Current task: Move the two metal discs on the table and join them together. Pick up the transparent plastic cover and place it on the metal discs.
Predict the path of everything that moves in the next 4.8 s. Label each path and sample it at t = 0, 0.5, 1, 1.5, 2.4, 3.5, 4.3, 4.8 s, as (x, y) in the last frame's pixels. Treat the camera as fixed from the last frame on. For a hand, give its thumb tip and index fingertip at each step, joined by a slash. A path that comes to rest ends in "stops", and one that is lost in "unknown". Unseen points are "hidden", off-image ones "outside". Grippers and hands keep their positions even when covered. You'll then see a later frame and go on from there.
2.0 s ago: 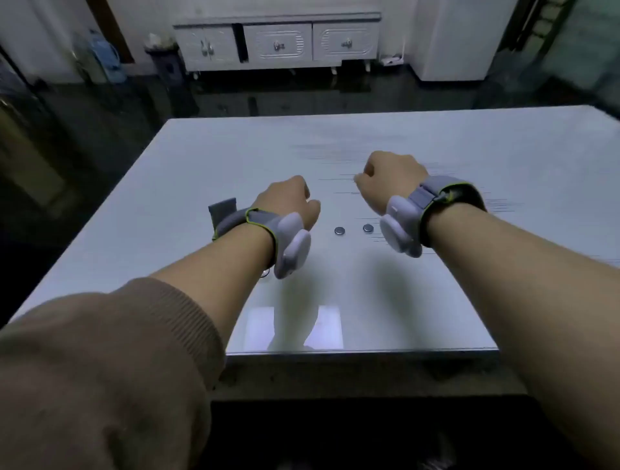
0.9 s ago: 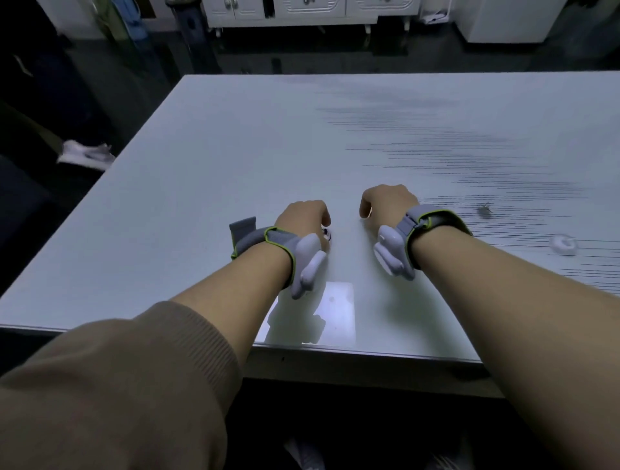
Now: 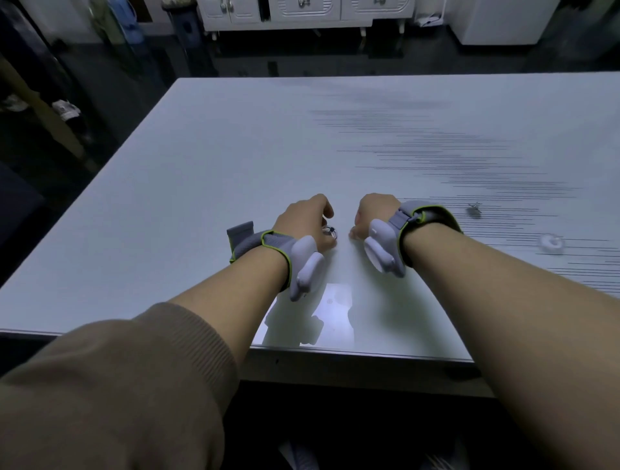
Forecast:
small metal button cell: hidden (338, 229) (355, 227) (367, 226) (367, 228) hidden hidden hidden
small metal button cell: (402, 222) (402, 222) (402, 222) (403, 208) (395, 221) (423, 223) (476, 237) (476, 238)
round metal-rimmed light base: (329, 232) (336, 231) (354, 228) (366, 227) (366, 230) (404, 224) (459, 238) (464, 239)
left hand: (330, 230)/(330, 213) (344, 233)/(334, 211) (355, 221)/(350, 203) (368, 223)/(367, 216) (370, 225)/(364, 211) (406, 218)/(398, 198) (465, 240)/(453, 217) (487, 194)/(478, 192)
right hand: (354, 226)/(368, 230) (340, 229)/(338, 226) (383, 209)/(378, 209) (392, 209)/(388, 203) (385, 225)/(387, 225) (425, 209)/(427, 212) (550, 238)/(541, 220) (537, 226)/(526, 220)

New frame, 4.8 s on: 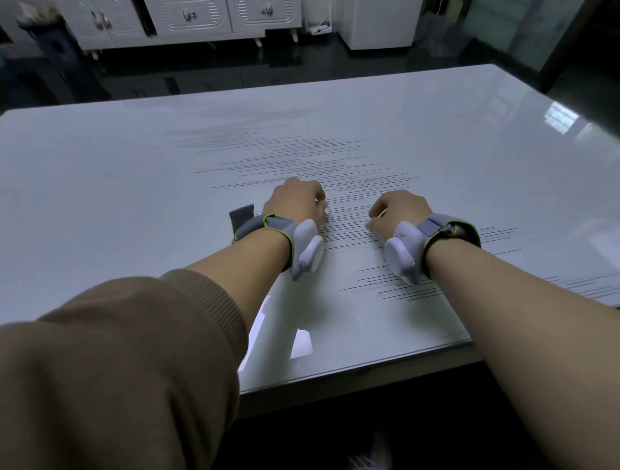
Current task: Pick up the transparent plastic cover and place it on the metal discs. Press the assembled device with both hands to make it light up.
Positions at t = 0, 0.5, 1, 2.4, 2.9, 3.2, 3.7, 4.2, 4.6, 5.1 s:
round metal-rimmed light base: (302, 248) (299, 250) (296, 253) (300, 249) (294, 242) (291, 239) (285, 239) (273, 238) (267, 241) (259, 244)
small LED module: (321, 210) (322, 207) (298, 201) hidden hidden hidden hidden hidden hidden hidden
transparent plastic cover: hidden (364, 204) (308, 203) (316, 231) (307, 242) (300, 241) (292, 240) (281, 240) (276, 241) (268, 246)
left hand: (324, 198)/(322, 197) (318, 201)/(313, 202) (289, 195)/(295, 197) (307, 257)/(300, 242) (301, 241)/(295, 231) (295, 241)/(290, 224) (289, 245)/(285, 234) (276, 247)/(273, 234) (268, 253)/(269, 239) (263, 256)/(264, 244)
right hand: (372, 221)/(368, 216) (356, 207)/(345, 203) (303, 201)/(293, 194) (314, 233)/(310, 223) (307, 240)/(300, 231) (302, 239)/(299, 230) (296, 243)/(289, 233) (275, 236)/(276, 230) (275, 223)/(271, 233) (260, 232)/(260, 248)

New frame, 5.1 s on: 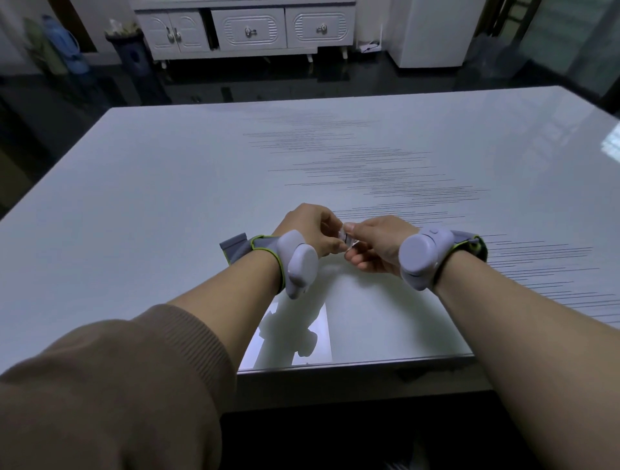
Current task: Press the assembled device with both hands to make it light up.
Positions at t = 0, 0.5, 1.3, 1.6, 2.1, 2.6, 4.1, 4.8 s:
round metal-rimmed light base: (343, 235) (340, 232) (342, 233) (340, 230) (340, 232) (338, 230) (322, 235) (320, 241)
transparent plastic cover: (350, 238) (345, 234) (349, 236) (346, 233) (350, 237) (348, 233) (323, 233) (320, 238)
left hand: (342, 248)/(343, 237) (339, 245)/(340, 236) (342, 246)/(343, 238) (340, 243)/(342, 236) (340, 244)/(340, 238) (340, 237)/(338, 233) (323, 241)/(319, 228) (304, 223)/(303, 211)
right hand: (343, 225)/(343, 239) (340, 229)/(344, 239) (341, 216)/(345, 243) (340, 225)/(341, 238) (338, 232)/(340, 242) (336, 226)/(342, 235) (340, 234)/(339, 236) (338, 234)/(333, 230)

